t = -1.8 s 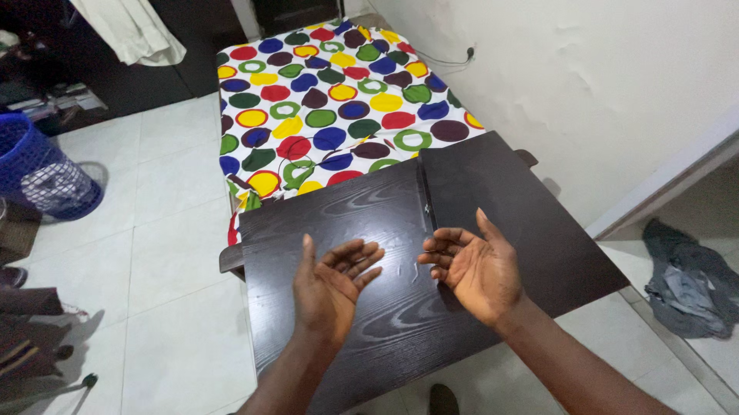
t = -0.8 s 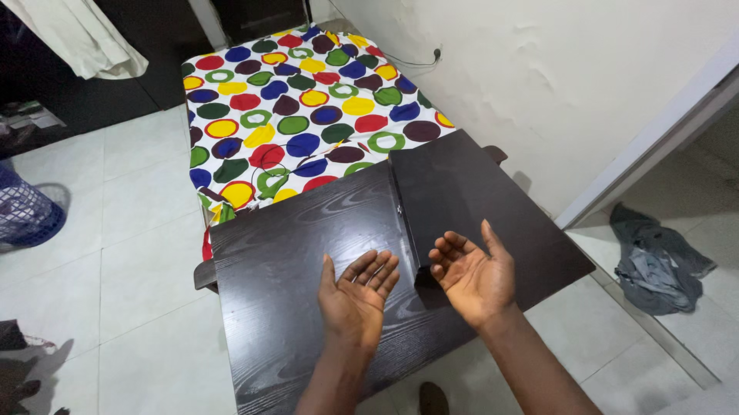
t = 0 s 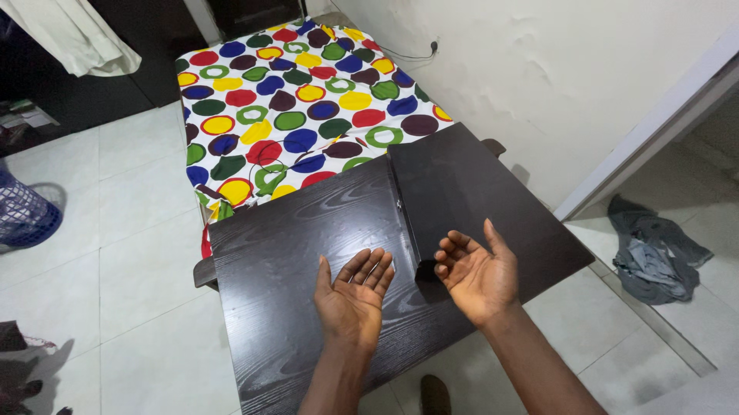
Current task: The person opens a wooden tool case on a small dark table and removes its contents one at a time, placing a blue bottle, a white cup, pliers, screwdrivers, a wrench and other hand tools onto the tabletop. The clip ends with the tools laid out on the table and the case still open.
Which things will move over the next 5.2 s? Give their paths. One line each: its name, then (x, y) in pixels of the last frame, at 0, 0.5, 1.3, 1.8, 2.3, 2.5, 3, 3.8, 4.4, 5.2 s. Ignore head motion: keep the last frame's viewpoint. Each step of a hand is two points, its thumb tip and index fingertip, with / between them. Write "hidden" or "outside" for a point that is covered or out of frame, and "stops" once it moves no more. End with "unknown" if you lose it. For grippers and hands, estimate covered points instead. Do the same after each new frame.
dark wooden tool case: (424, 203) (424, 203) (424, 203) (424, 203) (433, 189) (439, 199) (448, 202) (449, 201) (457, 198) (443, 197)
left hand: (319, 261)/(366, 254) (324, 260)/(369, 253) (386, 232)/(412, 248) (396, 245)/(391, 234) (411, 252)/(410, 244) (418, 257)/(415, 241) (420, 260)/(410, 246) (435, 272)/(413, 255) (434, 284)/(422, 250) (411, 230)/(408, 214)
right hand: (492, 222)/(454, 236) (495, 223)/(457, 235) (453, 227)/(457, 236) (415, 238)/(456, 202) (412, 242)/(457, 206) (439, 230)/(474, 203) (489, 207)/(496, 215) (496, 212)/(498, 230) (469, 244)/(479, 229) (444, 207)/(445, 190)

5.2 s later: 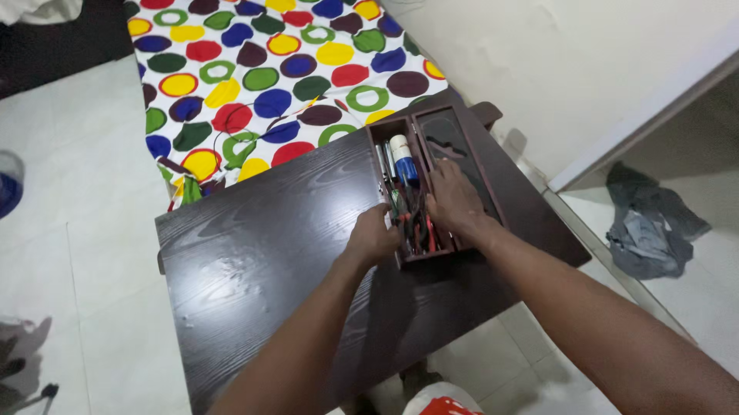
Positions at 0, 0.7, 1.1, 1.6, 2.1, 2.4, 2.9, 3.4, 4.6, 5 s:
dark wooden tool case: (431, 187) (430, 190) (427, 185) (429, 188) (433, 185) (435, 186) (436, 190) (449, 196) stops
blue cylindrical bit holder: (406, 171) hidden hidden (394, 160) (388, 154) (403, 144) (416, 152) (447, 186) (439, 236) (438, 239)
cream plastic cap: (400, 148) (400, 148) (400, 148) (400, 148) (397, 140) (396, 136) (389, 136) (416, 155) (405, 178) (409, 170)
left hand: (392, 227)/(390, 206) (386, 199)/(384, 184) (385, 202)/(385, 191) (384, 207)/(384, 193) (396, 206)/(381, 188) (410, 220)/(384, 232) (412, 227)/(391, 235) (400, 200)/(395, 208) (416, 181)/(407, 185) (406, 183)/(391, 188)
right hand: (432, 197)/(433, 177) (400, 178)/(394, 165) (407, 183)/(394, 163) (413, 188)/(379, 160) (376, 159)/(388, 147) (399, 142)/(402, 133) (419, 155)/(422, 146) (464, 189)/(459, 178) (428, 244)/(444, 230) (426, 244)/(444, 233)

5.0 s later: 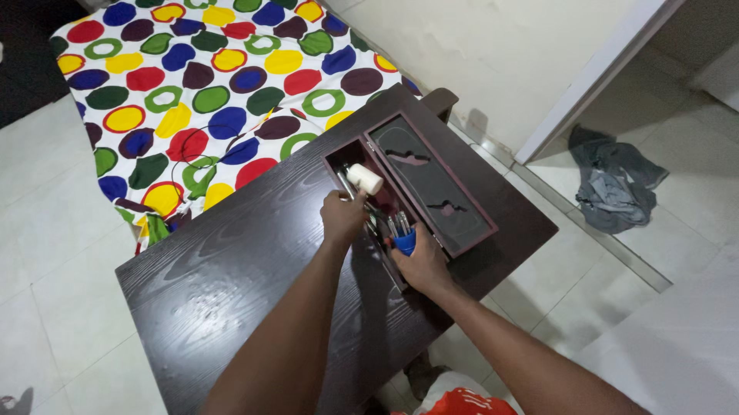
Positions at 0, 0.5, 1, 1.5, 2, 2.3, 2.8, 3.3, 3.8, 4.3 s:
dark wooden tool case: (410, 196) (401, 201) (385, 204) (379, 202) stops
blue cylindrical bit holder: (404, 242) (411, 237) (418, 224) (393, 218) (390, 218) (391, 221) (388, 212) (390, 206) (388, 212) (395, 211)
cream plastic cap: (365, 179) (337, 218) stops
bunch of metal screwdriver bits: (398, 224) (403, 219) (400, 213) (366, 212) (363, 212) (363, 214) (358, 218) (368, 226) (362, 212) (366, 210)
left hand: (365, 191)/(351, 198) (367, 225)/(363, 236) (376, 243)/(376, 260) (367, 210)/(373, 211) (364, 208)/(361, 206) (366, 209)/(360, 210) (350, 202)/(357, 201) (357, 224)/(362, 217) (360, 201)/(365, 207) (356, 196)/(359, 205)
right hand: (393, 250)/(409, 236) (394, 241)/(414, 226) (405, 238)/(415, 221) (386, 233)/(392, 209) (385, 231)/(394, 208) (389, 226)/(402, 214) (381, 224)/(389, 196) (381, 213)/(391, 187) (393, 204)/(410, 207) (406, 197)/(419, 207)

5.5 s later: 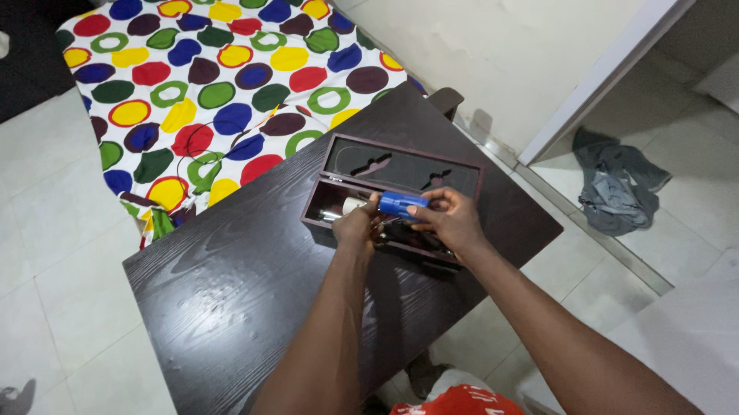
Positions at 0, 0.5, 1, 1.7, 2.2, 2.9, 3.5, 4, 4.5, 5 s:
blue cylindrical bit holder: (403, 205) (419, 207) (418, 203) (407, 202) (403, 201) (375, 192) (277, 219) (186, 250) (177, 239) (185, 239)
cream plastic cap: (352, 206) (352, 206) (352, 206) (350, 193) (360, 202) (335, 192) (214, 246) (139, 278) (137, 264) (145, 265)
left hand: (376, 196)/(375, 203) (347, 190)/(349, 197) (349, 208)/(350, 214) (351, 192)/(336, 192) (361, 203)/(340, 198) (329, 182)/(329, 201) (261, 243)/(244, 229) (195, 272)/(173, 265) (182, 261)/(164, 259) (185, 266)/(163, 262)
right hand: (412, 209)/(421, 197) (430, 202)/(438, 202) (429, 200)/(437, 199) (416, 203)/(428, 200) (412, 201)/(422, 198) (387, 196)/(396, 191) (294, 239)/(290, 211) (210, 256)/(201, 235) (198, 248)/(195, 231) (206, 252)/(204, 227)

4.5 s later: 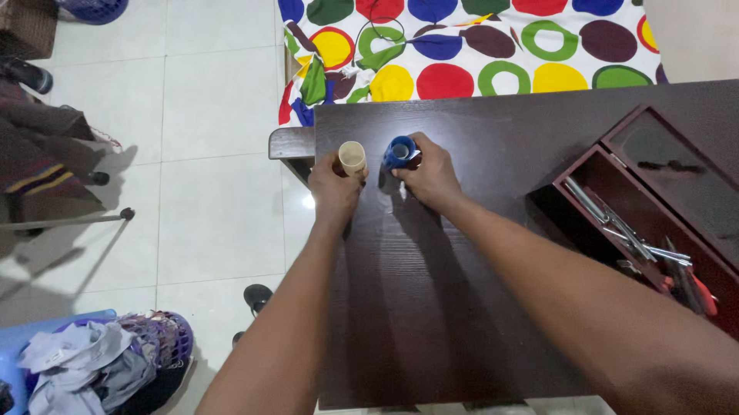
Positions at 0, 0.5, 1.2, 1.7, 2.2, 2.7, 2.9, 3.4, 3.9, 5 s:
dark wooden tool case: (658, 221) (658, 221) (658, 221) (658, 221) (663, 259) (673, 246) stops
blue cylindrical bit holder: (398, 153) (393, 154) (384, 198) stops
cream plastic cap: (352, 159) (353, 163) (344, 208) stops
black needle-nose pliers: hidden hidden hidden hidden outside outside outside outside outside (486, 277)
left hand: (366, 171)/(348, 156) (365, 177)/(345, 159) (390, 207)/(390, 211) (605, 308)/(593, 311) (637, 321)/(639, 299) (626, 313)/(617, 270) (607, 329)/(590, 300) (581, 335)/(582, 322) (642, 296)/(650, 304) (444, 254)/(448, 254)
right hand: (394, 170)/(401, 149) (391, 175)/(402, 146) (467, 189)/(473, 168) (729, 283)/(720, 273) (703, 351)/(704, 342) (678, 340)/(691, 334) (675, 327)/(688, 321) (738, 324)/(736, 313) (711, 335)/(699, 314) (697, 326)/(692, 324)

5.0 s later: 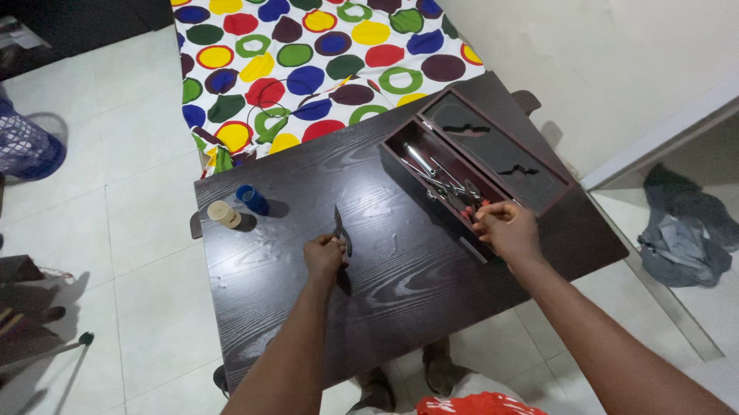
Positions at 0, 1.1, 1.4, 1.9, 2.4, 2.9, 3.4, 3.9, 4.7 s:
black cutting pliers: hidden hidden hidden (479, 189) (424, 202) (337, 241) (335, 237) stops
red-handled pliers: hidden (465, 215) (471, 218) (470, 213) (461, 209) (460, 208) (466, 210) (477, 196) (348, 226)
left hand: (336, 239)/(341, 238) (417, 244)/(413, 240) (435, 233)/(431, 228) (459, 210)/(450, 196) (413, 213)/(419, 210) (339, 242)/(339, 242) (335, 246)/(330, 243) (443, 203)/(447, 211) (348, 225)/(352, 230)
right hand: (482, 216)/(482, 216) (466, 217)/(483, 224) (482, 203)/(493, 208) (484, 190)/(484, 191) (468, 198)/(467, 201) (474, 221)/(483, 217) (467, 222)/(480, 215) (505, 191)/(482, 196) (473, 204)/(475, 203)

